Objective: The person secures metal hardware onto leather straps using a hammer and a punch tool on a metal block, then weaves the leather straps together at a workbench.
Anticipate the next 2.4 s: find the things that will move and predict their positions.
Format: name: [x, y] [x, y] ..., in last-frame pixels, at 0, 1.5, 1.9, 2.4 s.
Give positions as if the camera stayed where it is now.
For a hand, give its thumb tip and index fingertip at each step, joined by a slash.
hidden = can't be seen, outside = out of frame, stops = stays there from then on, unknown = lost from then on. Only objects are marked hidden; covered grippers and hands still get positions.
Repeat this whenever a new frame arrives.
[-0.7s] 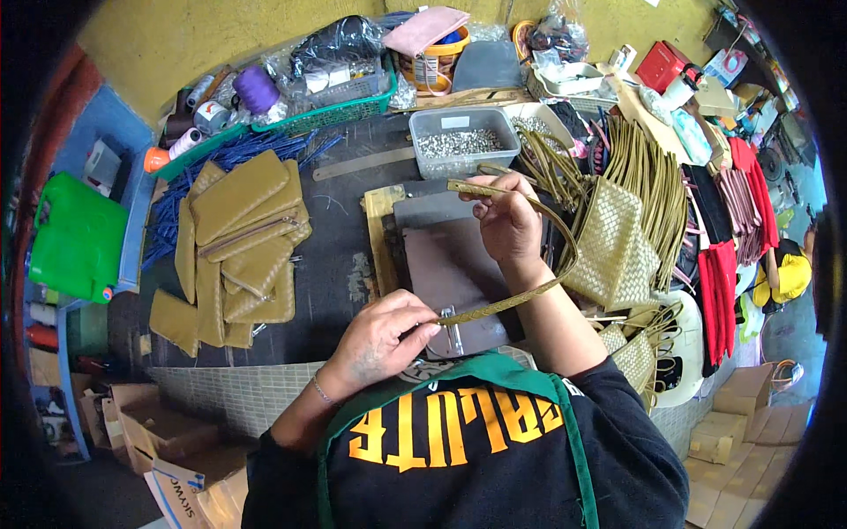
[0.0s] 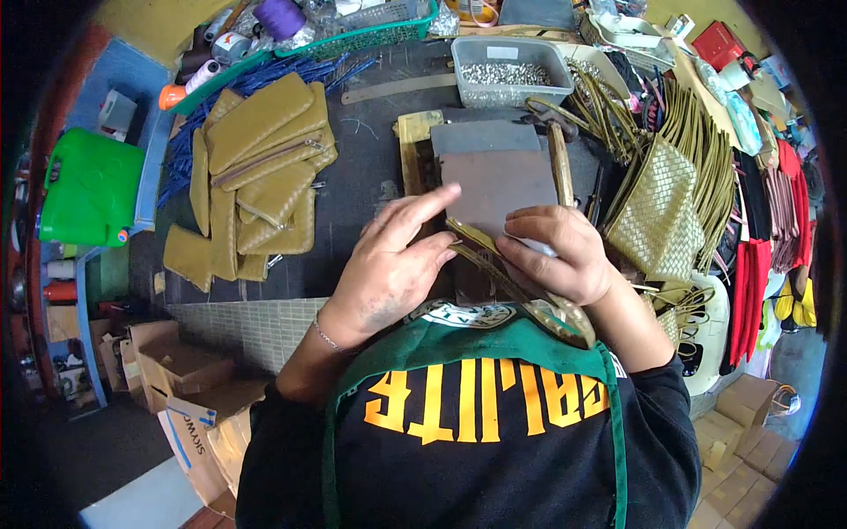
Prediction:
olive leather strap: [556, 321] [592, 308] [584, 314] [584, 317]
left hand: [445, 257]/[448, 242] [458, 279]/[463, 267] [455, 268]/[450, 268] [462, 281]/[458, 274]
right hand: [516, 257]/[507, 243] [487, 265]/[493, 257] [482, 271]/[492, 262] [483, 284]/[487, 270]

